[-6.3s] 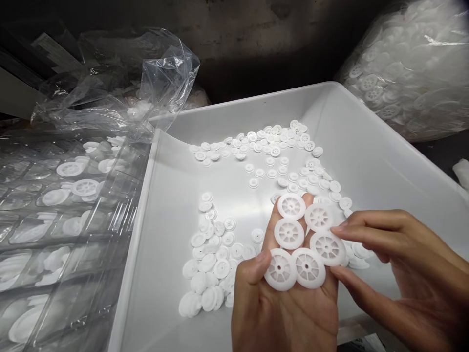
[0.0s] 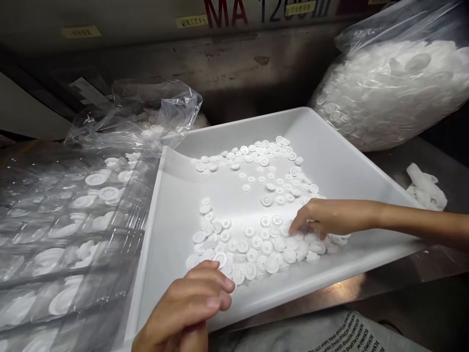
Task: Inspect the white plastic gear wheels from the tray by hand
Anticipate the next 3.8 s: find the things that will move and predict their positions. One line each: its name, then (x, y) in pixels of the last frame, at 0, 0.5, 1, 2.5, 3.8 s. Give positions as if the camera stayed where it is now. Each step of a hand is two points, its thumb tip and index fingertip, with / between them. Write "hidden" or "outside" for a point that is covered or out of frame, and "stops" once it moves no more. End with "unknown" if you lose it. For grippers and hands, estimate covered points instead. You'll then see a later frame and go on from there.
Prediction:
small bunch of white gear wheels: hidden (290, 251) (284, 229) (272, 221) (266, 221)
right hand: (316, 231)/(293, 236) (299, 251)/(283, 270) (297, 235)/(276, 251) (274, 208)/(276, 198) unknown

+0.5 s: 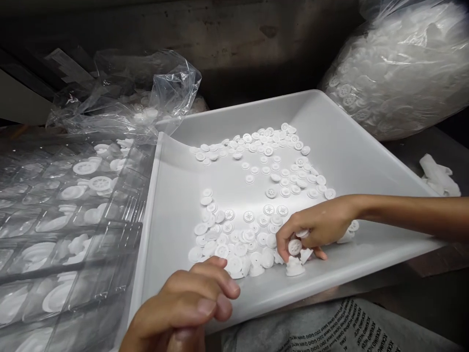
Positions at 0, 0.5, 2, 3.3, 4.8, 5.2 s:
small bunch of white gear wheels: (298, 245) (293, 223) (282, 216) (276, 215) (288, 212) (284, 214)
right hand: (307, 245)/(289, 264) (308, 230)/(285, 247) (286, 202)/(287, 190) unknown

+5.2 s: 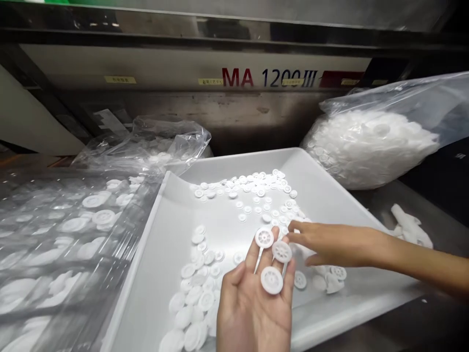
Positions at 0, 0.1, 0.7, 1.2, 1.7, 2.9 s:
small bunch of white gear wheels: (273, 257) (274, 257) (276, 256) (273, 270) (278, 272) (273, 267)
white plastic gear wheel: hidden hidden (283, 220) (266, 243) (271, 242) (265, 239)
left hand: (245, 259)/(259, 238) (244, 258)/(259, 236) (245, 255)/(261, 231) (247, 253)/(262, 227) (246, 257)/(269, 229) (236, 254)/(263, 225)

